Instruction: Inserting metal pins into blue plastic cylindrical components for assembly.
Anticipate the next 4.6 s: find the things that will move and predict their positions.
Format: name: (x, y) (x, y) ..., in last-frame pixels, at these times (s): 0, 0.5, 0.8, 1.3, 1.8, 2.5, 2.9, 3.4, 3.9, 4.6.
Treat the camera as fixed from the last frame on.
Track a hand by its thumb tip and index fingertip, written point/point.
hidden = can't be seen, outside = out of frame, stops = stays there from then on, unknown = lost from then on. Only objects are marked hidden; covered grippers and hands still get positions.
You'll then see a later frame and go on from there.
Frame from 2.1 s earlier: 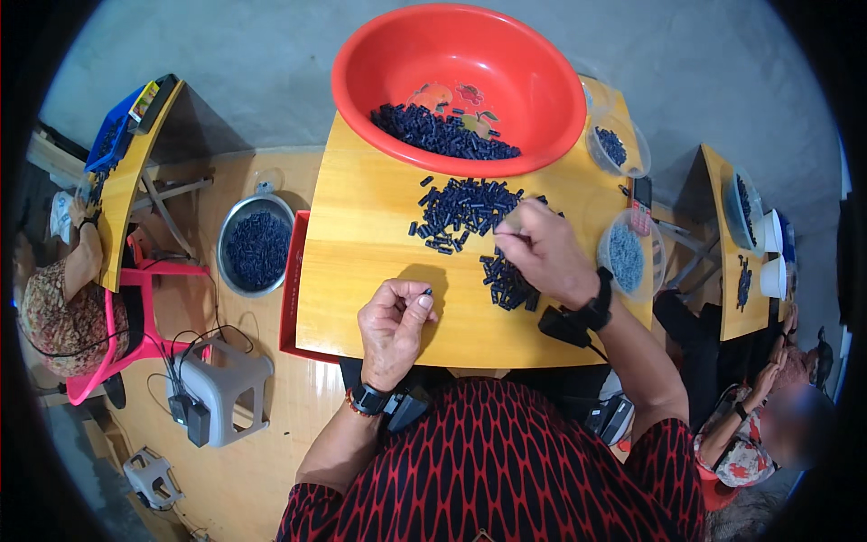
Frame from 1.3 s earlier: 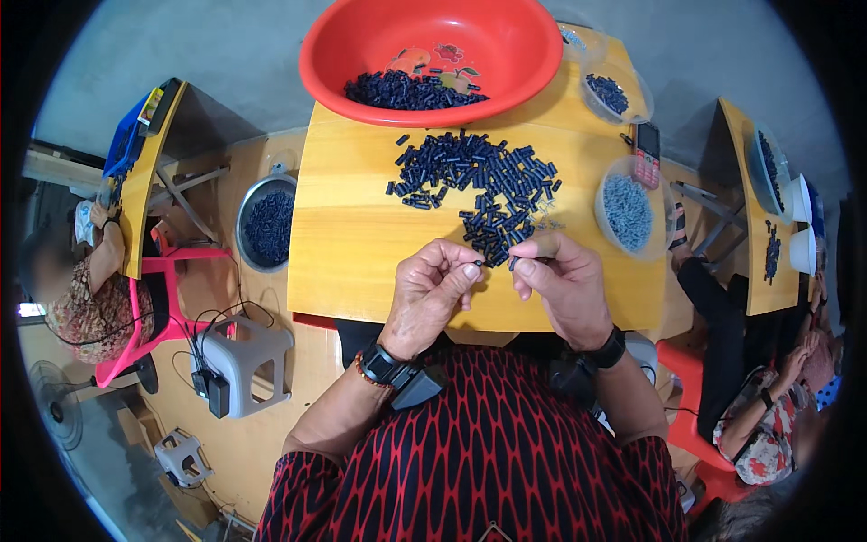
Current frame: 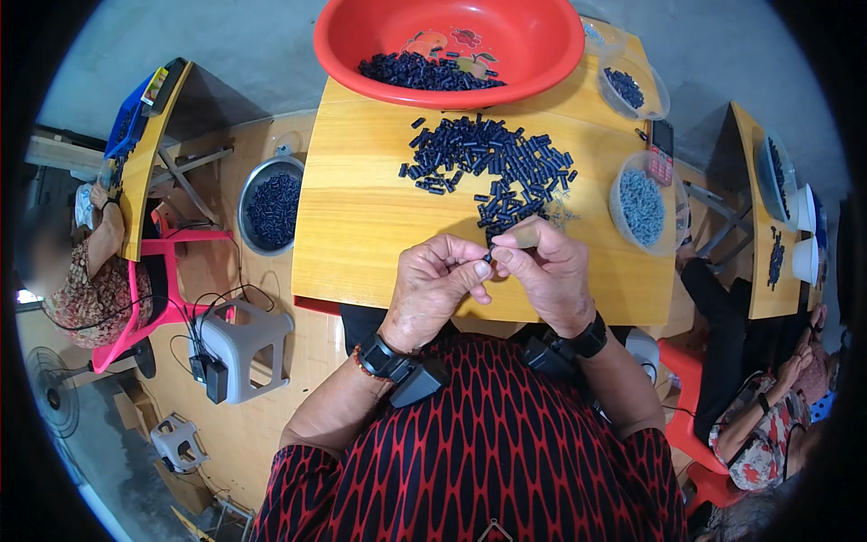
left hand: (486, 264)/(487, 255) (479, 263)/(477, 254) (480, 264)/(481, 258) (477, 261)/(480, 256) (477, 271)/(483, 272) (483, 279)/(485, 281) (260, 254)/(261, 253) (304, 267)/(310, 263) (335, 252)/(331, 245) (471, 247)/(466, 240)
right hand: (500, 251)/(500, 244) (493, 250)/(501, 249) (497, 260)/(499, 257) (496, 280)/(490, 245) (482, 285)/(483, 249) (489, 294)/(491, 261) (573, 243)/(580, 238) (565, 239)/(575, 237) (562, 262)/(566, 254) (561, 271)/(563, 265)

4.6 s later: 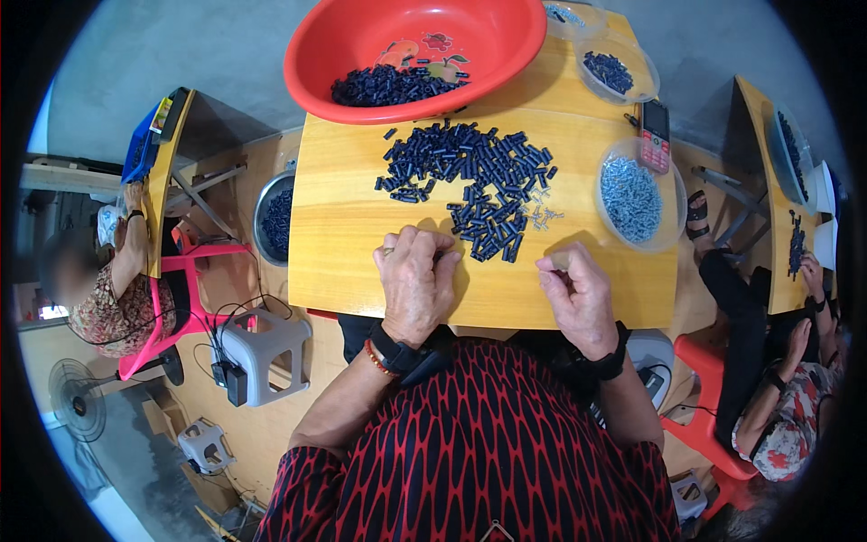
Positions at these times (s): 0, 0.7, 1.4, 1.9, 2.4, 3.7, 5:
dark blue plastic cylinder: hidden (430, 259) (459, 260) (467, 260) (460, 271) (428, 255) (390, 238)
left hand: (452, 253)/(446, 247) (412, 233)/(425, 243) (441, 233)/(464, 252) (447, 230)/(461, 257) (443, 233)/(449, 266) (429, 258)/(425, 249) (392, 242)/(389, 234)
right hand: (547, 273)/(548, 267) (492, 283)/(488, 275) (481, 275)/(477, 264) (483, 261)/(483, 250) (474, 277)/(472, 266) (459, 252)/(454, 243) (441, 203)/(437, 195)

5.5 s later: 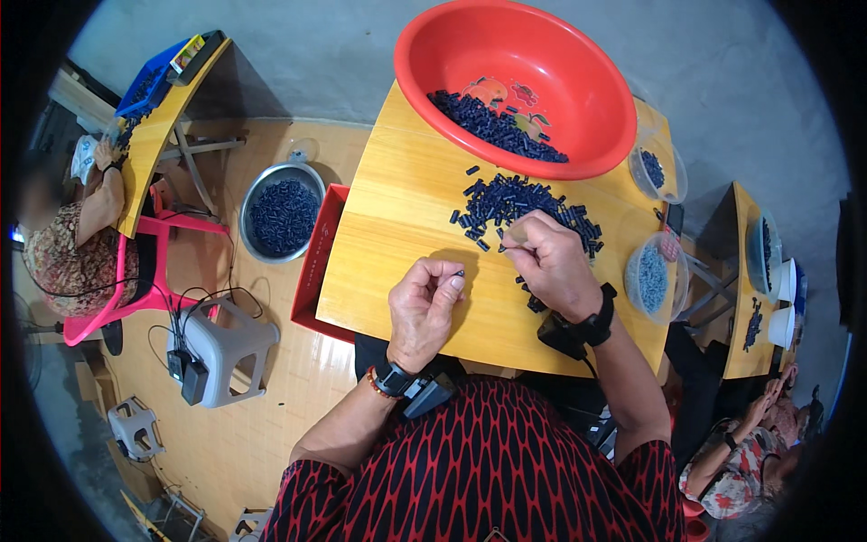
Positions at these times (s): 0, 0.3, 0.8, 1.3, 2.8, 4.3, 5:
dark blue plastic cylinder: (459, 274) (471, 283) (490, 286) hidden hidden hidden hidden
small blue plastic insert: (504, 249) (496, 278) (496, 283) hidden hidden hidden hidden
dark blue plastic cylinder: hidden hidden hidden hidden hidden (555, 312) (521, 320)
left hand: (460, 278)/(456, 268) (471, 288)/(468, 279) (487, 292)/(487, 283) (491, 293)/(492, 288) (492, 320)/(490, 323) (442, 307)/(441, 293) (520, 324)/(520, 316)
right hand: (517, 247)/(515, 242) (507, 279)/(506, 273) (506, 287)/(506, 281) (511, 297)/(501, 291) (493, 337)/(495, 305) (563, 324)/(565, 317) (590, 300)/(597, 295)

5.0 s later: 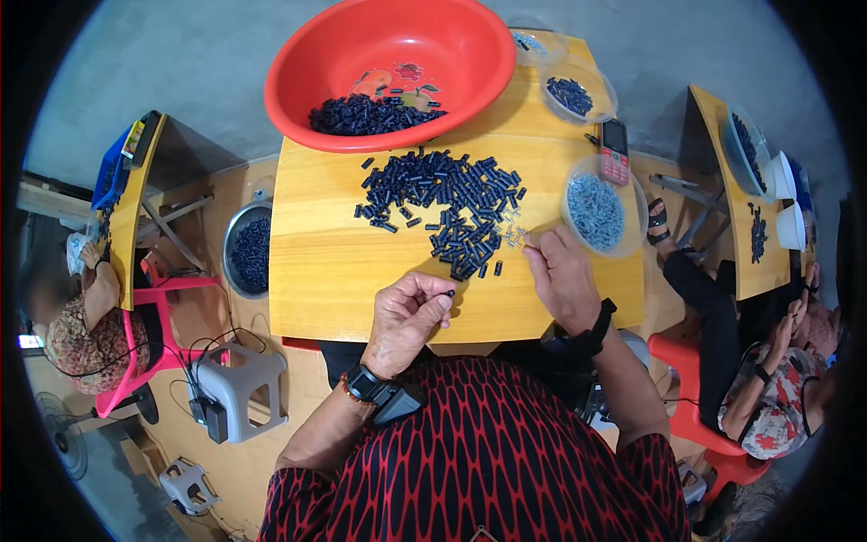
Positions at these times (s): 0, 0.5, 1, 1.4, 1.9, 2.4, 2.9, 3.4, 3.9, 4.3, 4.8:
dark blue plastic cylinder: (450, 294) (440, 288) (444, 290) (448, 293) (448, 292) (448, 291) (446, 292) (404, 263) (369, 238) (382, 241) (384, 250)
thin metal pin: hidden hidden (479, 279) (450, 286) (450, 289) (450, 288) hidden hidden hidden hidden hidden
left hand: (449, 298)/(448, 290) (438, 293)/(439, 283) (444, 295)/(443, 286) (447, 298)/(445, 288) (445, 300)/(436, 297) (443, 297)/(437, 299) (444, 299)/(436, 299) (430, 294)/(422, 296) (364, 244)/(347, 212) (375, 246)/(365, 215) (379, 258)/(369, 227)
right hand: (529, 254)/(536, 246) (524, 251)/(533, 247) (488, 285)/(486, 276) (462, 287)/(457, 282) (457, 289)/(455, 283) (457, 285)/(454, 280) (459, 293)/(452, 288) (437, 293)/(437, 291) (409, 214)/(390, 199) (425, 223)/(411, 215) (413, 220)/(417, 216)

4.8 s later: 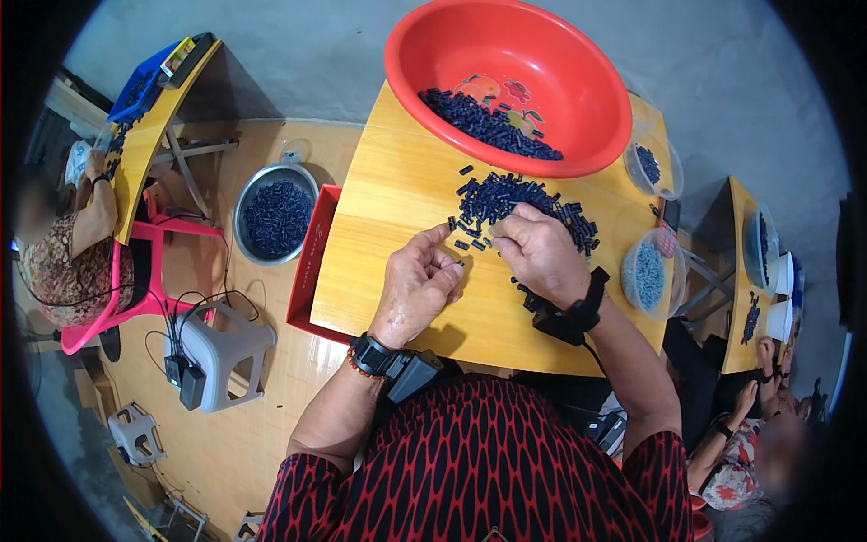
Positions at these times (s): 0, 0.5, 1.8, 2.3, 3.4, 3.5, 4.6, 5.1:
dark blue plastic cylinder: (461, 262) (459, 260) (495, 294) (494, 294) (502, 296) (502, 296) (286, 290) hidden
small blue plastic insert: (493, 240) (498, 235) (503, 289) (499, 289) hidden hidden hidden hidden
left hand: (457, 269)/(447, 232) (458, 265)/(453, 236) (493, 298)/(494, 290) (492, 299)/(494, 291) (495, 302)/(499, 302) (495, 302)/(499, 302) (290, 292)/(285, 296) (277, 289)/(264, 283)
right hand: (503, 241)/(505, 238) (502, 240)/(511, 239) (512, 290)/(508, 281) (509, 291)/(504, 288) (498, 314)/(503, 289) (498, 315)/(503, 290) (477, 249)/(492, 245) (491, 267)/(501, 261)

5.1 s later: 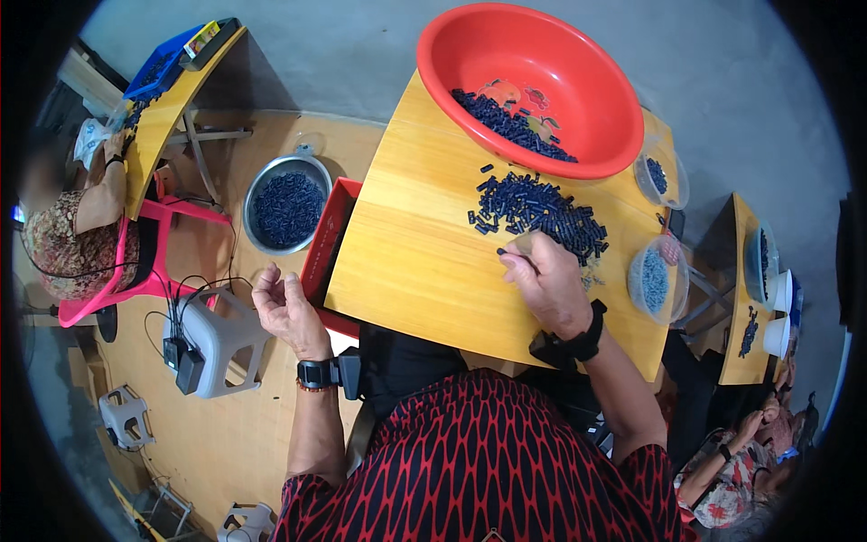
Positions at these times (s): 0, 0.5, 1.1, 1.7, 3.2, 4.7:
dark blue plastic cylinder: (501, 252) (497, 279) (466, 270) (466, 267) (458, 270) (530, 310)
left hand: (288, 274)/(275, 268) (492, 283)/(490, 275) (461, 269)/(463, 266) (459, 266)/(463, 262) (456, 271)/(454, 262) (522, 312)/(524, 304)
right hand: (504, 262)/(515, 257) (510, 289)/(508, 280) (514, 235)/(504, 232) (518, 238)/(514, 227) (588, 306)/(593, 302) (550, 313)/(552, 302)

